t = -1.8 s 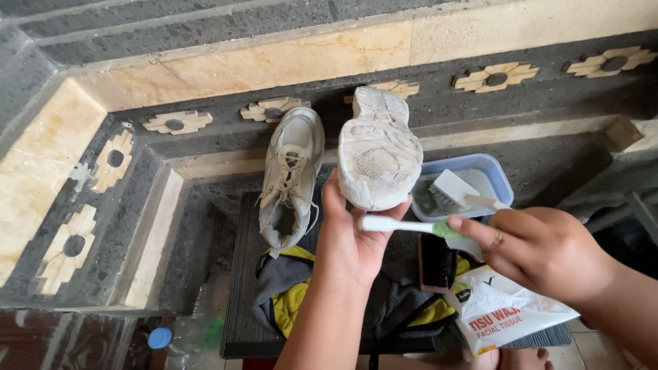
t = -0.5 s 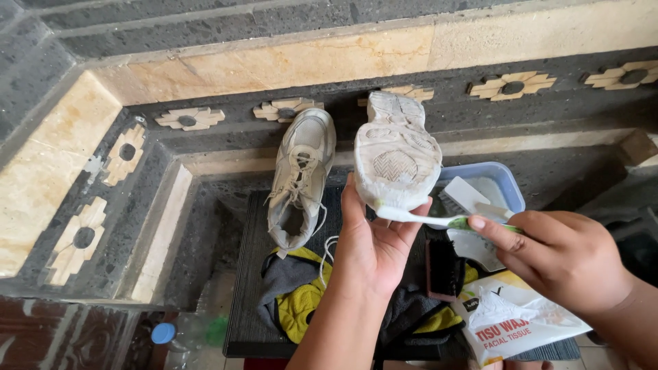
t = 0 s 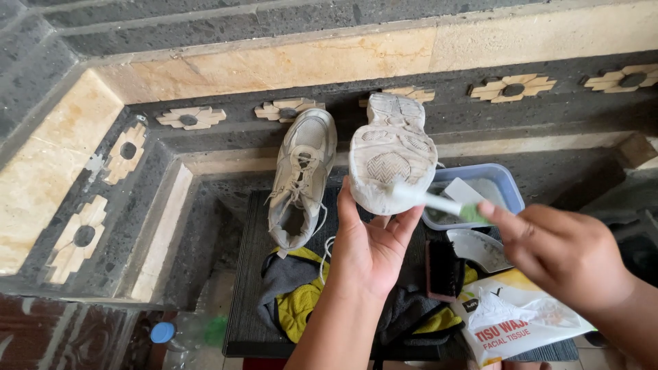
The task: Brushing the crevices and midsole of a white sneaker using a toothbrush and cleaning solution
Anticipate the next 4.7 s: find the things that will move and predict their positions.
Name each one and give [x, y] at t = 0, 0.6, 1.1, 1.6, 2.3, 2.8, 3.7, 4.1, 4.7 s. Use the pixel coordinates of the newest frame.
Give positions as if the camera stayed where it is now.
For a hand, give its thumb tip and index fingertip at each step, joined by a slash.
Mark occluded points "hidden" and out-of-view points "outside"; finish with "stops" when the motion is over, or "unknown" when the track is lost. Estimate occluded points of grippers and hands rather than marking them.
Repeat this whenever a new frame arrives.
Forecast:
white sneaker without laces: [393, 156] [379, 172] [370, 175] [367, 178] [369, 173] [363, 172] [364, 173] stops
white and green toothbrush: [465, 211] [475, 204] [461, 212] [440, 201] [434, 217] [425, 243] [420, 244] [429, 224] [432, 218]
left hand: [345, 181]/[374, 176] [416, 219]/[390, 193] [386, 242]/[355, 200] [380, 243]/[351, 203] [379, 245]/[344, 211] [368, 240]/[341, 208] [363, 238]/[343, 209] [389, 267]/[346, 205] [387, 259]/[353, 206]
right hand: [510, 230]/[487, 206] [505, 225]/[482, 199] [486, 232]/[469, 209] [478, 213]/[463, 210] [475, 225]/[443, 207] [465, 257]/[431, 235] [457, 262]/[428, 240] [462, 245]/[441, 222] [464, 240]/[443, 214]

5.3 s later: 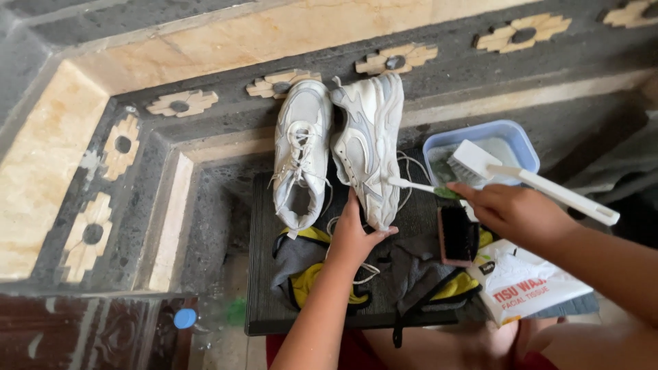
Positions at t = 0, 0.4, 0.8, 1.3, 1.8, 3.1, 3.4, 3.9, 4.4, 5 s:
white and green toothbrush: [440, 190] [442, 188] [436, 197] [584, 238] [523, 123] [442, 220] [440, 213] [442, 189] [440, 206] [461, 172]
left hand: [396, 228]/[354, 179] [396, 229]/[351, 177] [396, 225]/[339, 181] [393, 226]/[343, 183] [395, 224]/[344, 182] [388, 229]/[364, 178] stops
right hand: [475, 209]/[452, 185] [472, 211]/[449, 182] [449, 213]/[437, 215] [569, 259]/[557, 253] [515, 150]/[503, 148] [463, 230]/[467, 228] [460, 223]/[469, 218] [462, 204]/[468, 199] [461, 217]/[458, 212] [482, 190]/[484, 183]

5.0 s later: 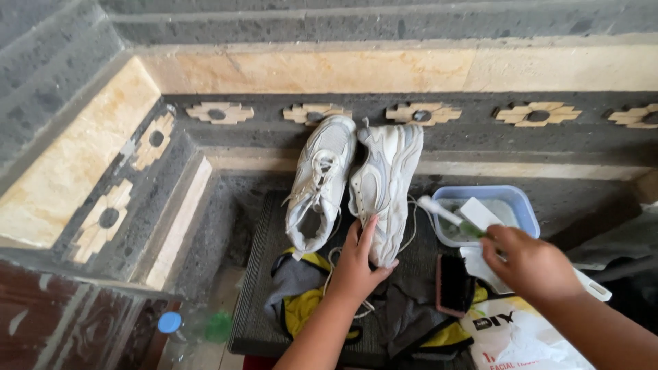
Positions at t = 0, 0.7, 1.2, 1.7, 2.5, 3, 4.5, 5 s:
white and green toothbrush: [467, 227] [480, 231] [481, 242] [472, 160] [422, 157] [424, 165] [415, 153] [423, 154]
right hand: [486, 248]/[488, 242] [501, 249]/[498, 237] [497, 258]/[494, 246] [487, 196]/[477, 158] [430, 200]/[425, 160] [435, 222]/[430, 173] [452, 209]/[420, 175] [439, 194]/[428, 154]

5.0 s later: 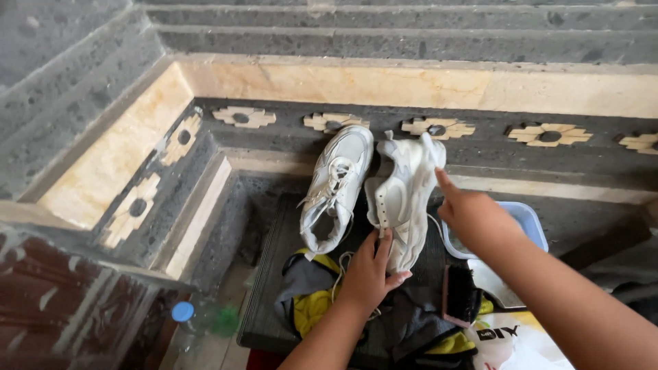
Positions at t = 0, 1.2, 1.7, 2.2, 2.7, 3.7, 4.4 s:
white and green toothbrush: [436, 168] [436, 182] [439, 160] [431, 166] [430, 157] [435, 167] [437, 158]
right hand: [449, 207]/[441, 168] [457, 223]/[449, 191] [449, 202]/[446, 173] [444, 204]/[440, 173] [447, 200]/[440, 164] [454, 208]/[448, 181] [451, 197]/[446, 157]

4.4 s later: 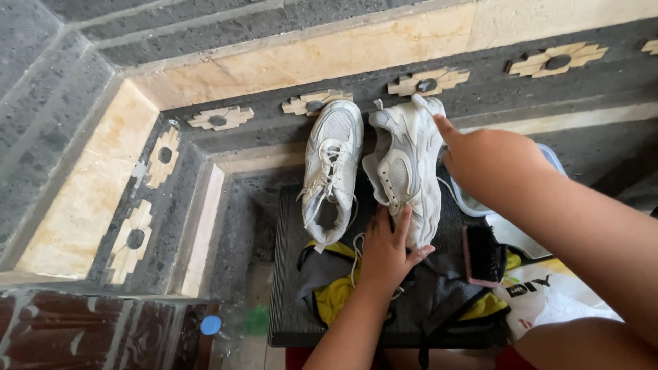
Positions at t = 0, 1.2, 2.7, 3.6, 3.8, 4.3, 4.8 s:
white and green toothbrush: [432, 115] [447, 115] [467, 153] [535, 204] [555, 180] [446, 221] [433, 191]
left hand: [432, 250]/[406, 207] [432, 249]/[406, 208] [425, 243]/[397, 206] [418, 239]/[394, 203] [418, 238]/[394, 202] [419, 240]/[392, 206] [424, 236]/[384, 201]
right hand: [456, 155]/[443, 112] [473, 154]/[458, 114] [498, 189]/[472, 150] [567, 237]/[540, 183] [582, 232]/[561, 172] [463, 256]/[452, 214] [446, 224]/[438, 192]

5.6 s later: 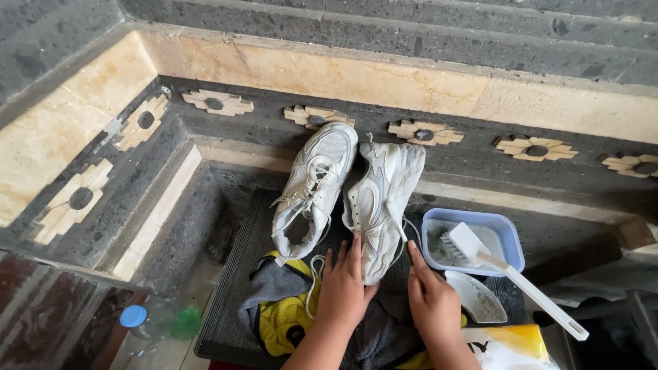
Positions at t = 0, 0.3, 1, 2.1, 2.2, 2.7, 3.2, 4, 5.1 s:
white and green toothbrush: [407, 241] [405, 237] [402, 241] [415, 222] [413, 221] [425, 209] [430, 214] [399, 274] [421, 267]
right hand: [415, 273]/[413, 244] [412, 270]/[412, 241] [408, 271]/[409, 243] [412, 254]/[420, 226] [412, 252]/[418, 223] [422, 235]/[432, 208] [429, 242]/[436, 213] [408, 302]/[408, 276] [416, 299]/[419, 272]

